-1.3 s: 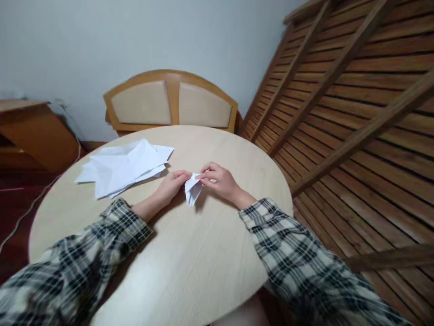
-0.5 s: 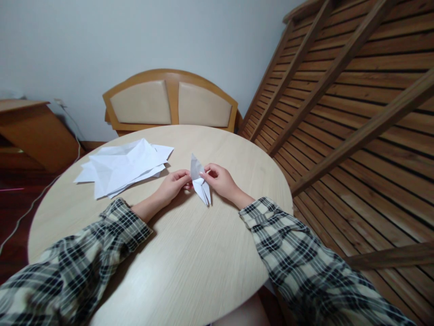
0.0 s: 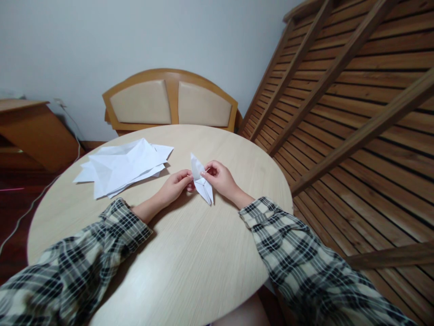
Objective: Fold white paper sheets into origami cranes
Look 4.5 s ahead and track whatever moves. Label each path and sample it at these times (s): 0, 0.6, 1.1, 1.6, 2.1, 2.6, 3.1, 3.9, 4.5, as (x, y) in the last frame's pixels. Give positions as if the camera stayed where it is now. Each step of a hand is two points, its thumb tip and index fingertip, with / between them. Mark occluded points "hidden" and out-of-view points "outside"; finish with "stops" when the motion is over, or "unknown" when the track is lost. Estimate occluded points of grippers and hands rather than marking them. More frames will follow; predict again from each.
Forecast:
white origami paper crane: (201, 180) (200, 182) (199, 182) (198, 182) (199, 183) (203, 182) (199, 167) (196, 173) (197, 174)
left hand: (195, 179)/(195, 182) (200, 180)/(198, 182) (198, 179)/(197, 181) (196, 177)/(194, 185) (196, 176)/(195, 184) (193, 182)/(199, 171) (191, 176)/(193, 174) (196, 178)/(192, 179) (198, 179)/(194, 180)
right hand: (200, 173)/(204, 171) (199, 174)/(203, 172) (198, 174)/(204, 181) (198, 175)/(207, 181) (197, 178)/(196, 182) (200, 174)/(202, 180) (206, 163)/(208, 183) (201, 173)/(205, 166) (200, 177)/(199, 169)

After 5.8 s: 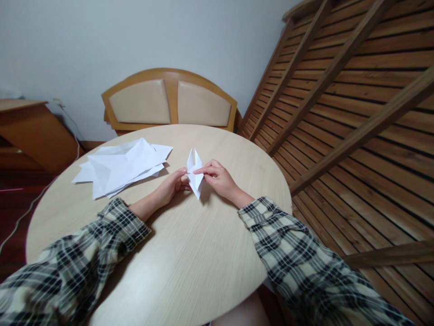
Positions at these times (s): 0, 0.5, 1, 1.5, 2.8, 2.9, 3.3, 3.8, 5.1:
white origami paper crane: (195, 175) (195, 175) (197, 175) (197, 175) (197, 178) (196, 178) (203, 185) (204, 192) (208, 195)
left hand: (189, 172)/(193, 179) (195, 177)/(193, 178) (197, 178)/(193, 180) (196, 176)/(192, 181) (197, 177)/(193, 182) (197, 177)/(193, 182) (201, 186)/(197, 189) (191, 170)/(193, 166) (195, 178)/(196, 174)
right hand: (203, 174)/(193, 174) (204, 172)/(197, 174) (199, 170)/(206, 179) (198, 172)/(208, 180) (197, 175)/(201, 184) (197, 174)/(201, 183) (198, 173)/(203, 177) (194, 177)/(196, 183) (194, 179)/(199, 187)

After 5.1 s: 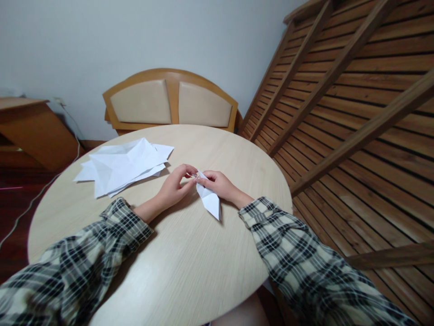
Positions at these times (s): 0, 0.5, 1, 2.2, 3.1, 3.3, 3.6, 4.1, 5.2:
white origami paper crane: (209, 196) (209, 195) (210, 192) (209, 193) (200, 197) (200, 197) (202, 196) (206, 199) (206, 202)
left hand: (195, 179)/(197, 175) (194, 177)/(193, 178) (193, 176)/(194, 177) (196, 179)/(193, 183) (192, 175)/(190, 181) (192, 173)/(190, 181) (190, 173)/(191, 181) (194, 176)/(192, 173) (192, 175)/(192, 179)
right hand: (195, 180)/(200, 187) (196, 178)/(202, 186) (198, 173)/(203, 180) (198, 173)/(202, 179) (195, 172)/(199, 181) (196, 174)/(198, 182) (193, 178)/(195, 183) (192, 184)/(196, 189) (190, 188)/(196, 192)

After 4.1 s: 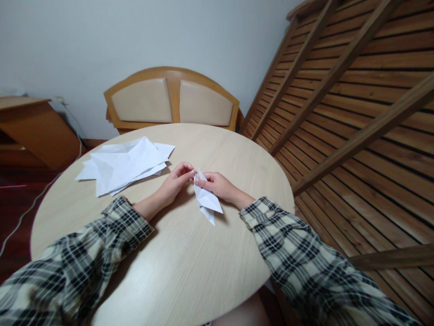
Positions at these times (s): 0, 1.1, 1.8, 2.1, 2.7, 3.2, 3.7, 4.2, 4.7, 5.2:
right hand: (193, 183)/(198, 188) (191, 187)/(198, 191) (192, 186)/(198, 191) (192, 185)/(199, 190) (193, 180)/(199, 186) (195, 178)/(199, 186) (197, 173)/(203, 181) (199, 169)/(204, 179) (200, 168)/(206, 178) (201, 166)/(207, 176)

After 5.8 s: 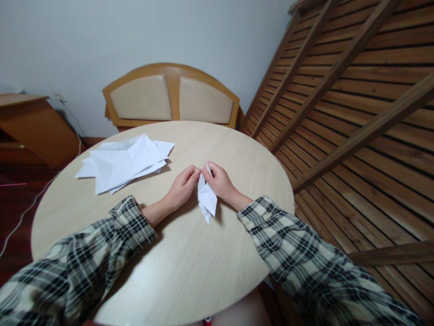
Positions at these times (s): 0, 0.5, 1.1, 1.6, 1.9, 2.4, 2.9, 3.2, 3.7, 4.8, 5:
white origami paper crane: (206, 195) (204, 192) (201, 188) (200, 188) (201, 187) (202, 184) (207, 171) (196, 167) (202, 166) (209, 170) (209, 170)
left hand: (200, 172)/(199, 180) (196, 169)/(195, 177) (190, 164)/(190, 173) (190, 165)/(190, 173) (185, 161)/(188, 173) (189, 163)/(189, 172) (202, 173)/(198, 186) (191, 166)/(193, 174) (194, 169)/(195, 176) (200, 170)/(195, 183) (200, 170)/(195, 183)
right hand: (200, 169)/(204, 176) (201, 164)/(205, 175) (198, 173)/(204, 180) (197, 174)/(205, 182) (199, 171)/(206, 180) (201, 169)/(205, 177) (212, 158)/(215, 161) (218, 157)/(210, 168) (209, 159)/(208, 168) (213, 157)/(211, 168) (214, 157)/(213, 168)

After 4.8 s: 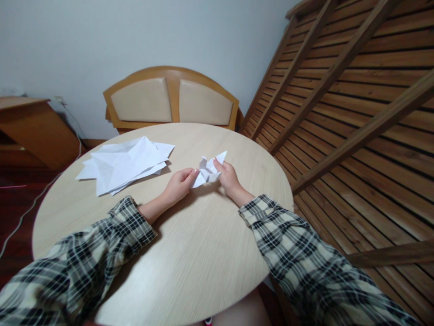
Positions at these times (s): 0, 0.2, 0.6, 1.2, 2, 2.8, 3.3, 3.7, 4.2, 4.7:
white origami paper crane: (208, 171) (208, 171) (209, 170) (209, 170) (206, 169) (207, 164) (201, 160) (234, 152) (240, 149) (241, 150)
left hand: (199, 171)/(194, 184) (199, 171)/(194, 184) (198, 170)/(195, 182) (197, 170)/(194, 181) (194, 168)/(192, 180) (187, 166)/(189, 167) (174, 163)/(177, 162) (176, 166)/(180, 165) (177, 168)/(182, 166) (166, 168)/(171, 164)
right hand: (212, 158)/(211, 169) (213, 158)/(212, 169) (215, 157)/(214, 168) (216, 157)/(215, 168) (214, 157)/(213, 170) (217, 154)/(214, 165) (223, 153)/(221, 162) (252, 154)/(248, 157) (258, 156)/(254, 156) (259, 159)/(263, 154)

